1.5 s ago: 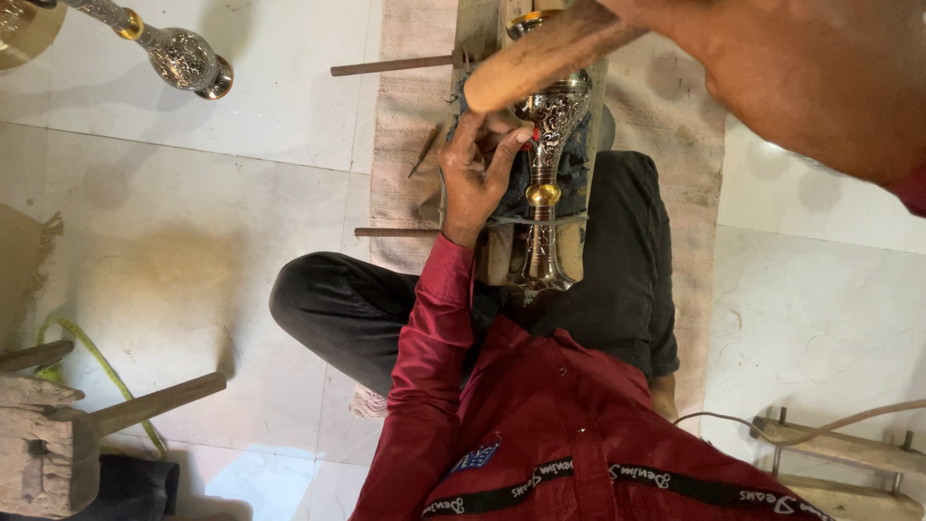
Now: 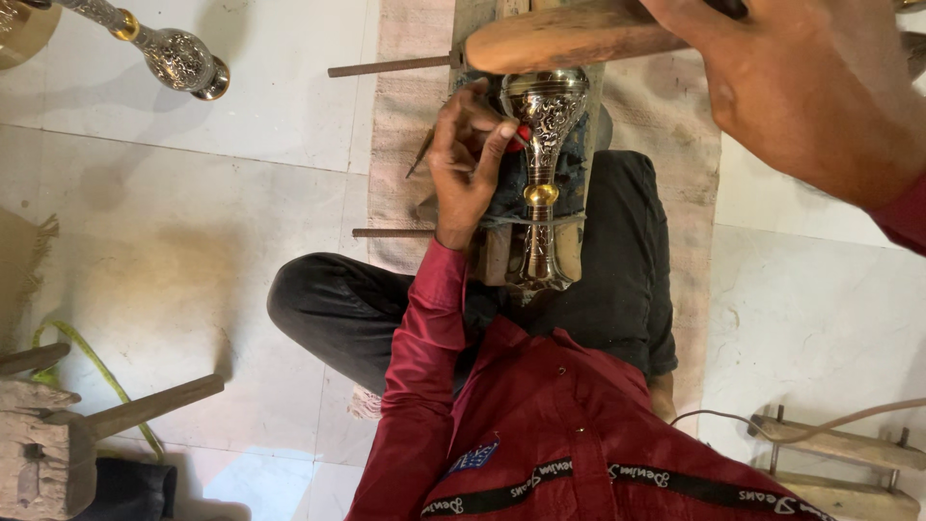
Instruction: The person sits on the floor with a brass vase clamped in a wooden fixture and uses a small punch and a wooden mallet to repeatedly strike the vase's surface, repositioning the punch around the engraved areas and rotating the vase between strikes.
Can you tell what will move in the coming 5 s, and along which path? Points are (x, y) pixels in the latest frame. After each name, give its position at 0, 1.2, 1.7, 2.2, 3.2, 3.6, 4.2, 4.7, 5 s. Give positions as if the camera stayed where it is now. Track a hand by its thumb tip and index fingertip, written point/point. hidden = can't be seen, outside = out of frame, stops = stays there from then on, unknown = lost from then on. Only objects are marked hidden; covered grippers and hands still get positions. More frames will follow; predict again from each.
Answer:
wooden mallet stick: (608, 32) (686, 113) (730, 89) (650, 86) (632, 55) (631, 57) (630, 46) (629, 54) (645, 24)
small punch with red band: (518, 133) (555, 146) (548, 150) (528, 153) stops
left hand: (517, 118)/(495, 80) (559, 154)/(576, 124) (550, 154)/(570, 115) (541, 141)/(535, 80) (552, 130)/(542, 61) (549, 134)/(545, 72) (542, 137)/(544, 90) (544, 138)/(544, 85) (546, 139)/(550, 94)
right hand: (715, 41)/(661, 1) (725, 146)/(718, 98) (739, 146)/(724, 92) (721, 121)/(684, 77) (727, 68)/(665, 15) (729, 68)/(670, 4) (736, 54)/(674, 12) (743, 60)/(669, 12) (728, 67)/(682, 16)

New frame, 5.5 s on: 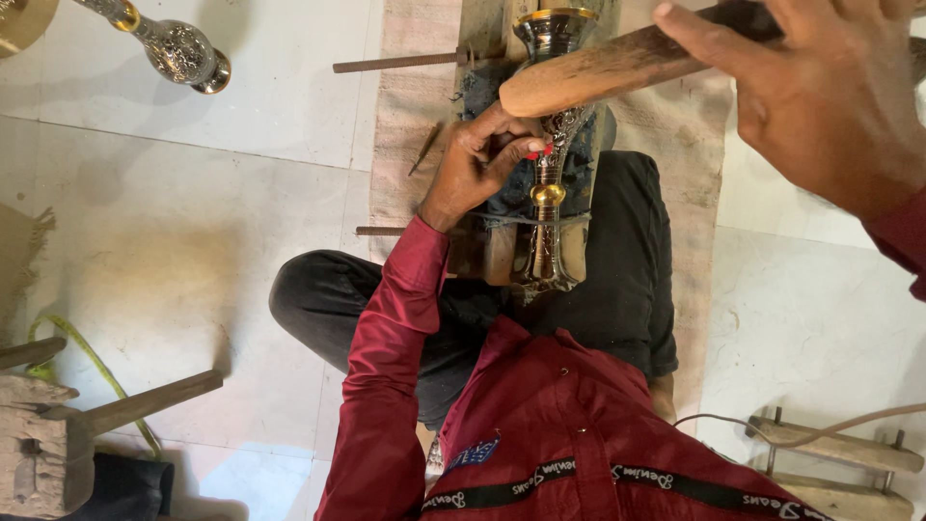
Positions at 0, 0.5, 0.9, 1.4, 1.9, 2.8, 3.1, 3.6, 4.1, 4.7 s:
wooden mallet stick: (639, 59) (653, 61) (687, 21) (611, 2) outside outside outside outside (592, 8) (637, 116)
small punch with red band: (534, 152) (535, 153) (480, 177) (540, 222) (513, 214) (514, 215) (525, 227) (512, 222) (514, 225) (531, 152)
left hand: (549, 139)/(556, 106) (543, 130)/(548, 103) (454, 162)/(420, 135) (527, 227)/(496, 203) (501, 210)/(465, 187) (503, 210)/(469, 189) (513, 226)/(485, 210) (502, 215)/(467, 195) (501, 214)/(470, 194) (533, 151)/(524, 109)
right hand: (755, 65)/(689, 26) (749, 71)/(704, 33) (643, 36)/(673, 20) outside (523, 6)/outside (509, 27)/outside (527, 21)/outside (512, 9)/outside (556, 34)/(581, 1) (692, 148)/(682, 76)

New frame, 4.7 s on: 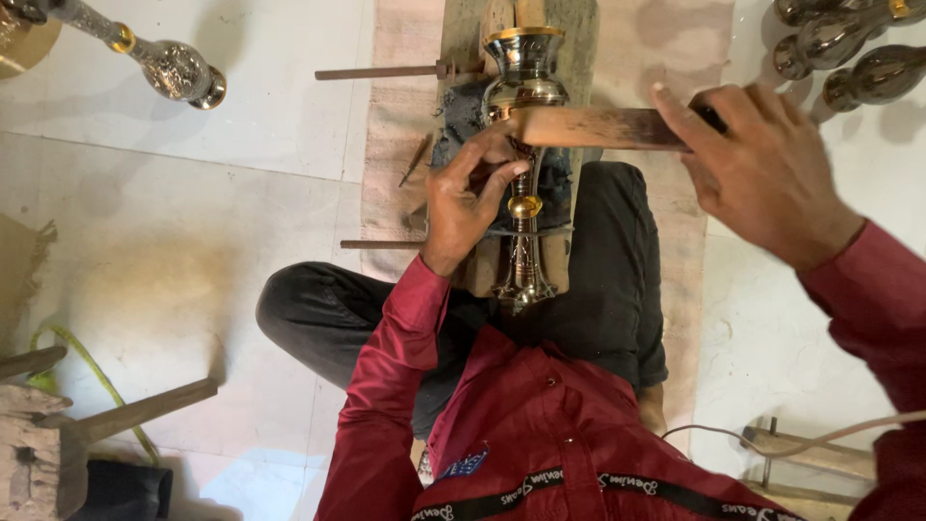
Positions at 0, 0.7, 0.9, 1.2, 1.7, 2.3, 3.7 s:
wooden mallet stick: (622, 127) (587, 62) (594, 71) (609, 40) (627, 75) (574, 15) (628, 96)
small punch with red band: (518, 164) (522, 160) (523, 161) (523, 160) (509, 164) (512, 167) (539, 152)
left hand: (521, 162)/(510, 122) (530, 156)/(517, 112) (531, 158)/(520, 110) (529, 159)/(522, 115) (522, 147)/(503, 101) (528, 144)/(498, 87) (538, 164)/(537, 116)
right hand: (678, 158)/(665, 89) (690, 95)/(633, 28) (689, 96)/(636, 36) (698, 97)/(650, 38) (727, 94)/(659, 53) (689, 58)/(631, 2) (706, 125)/(658, 84)

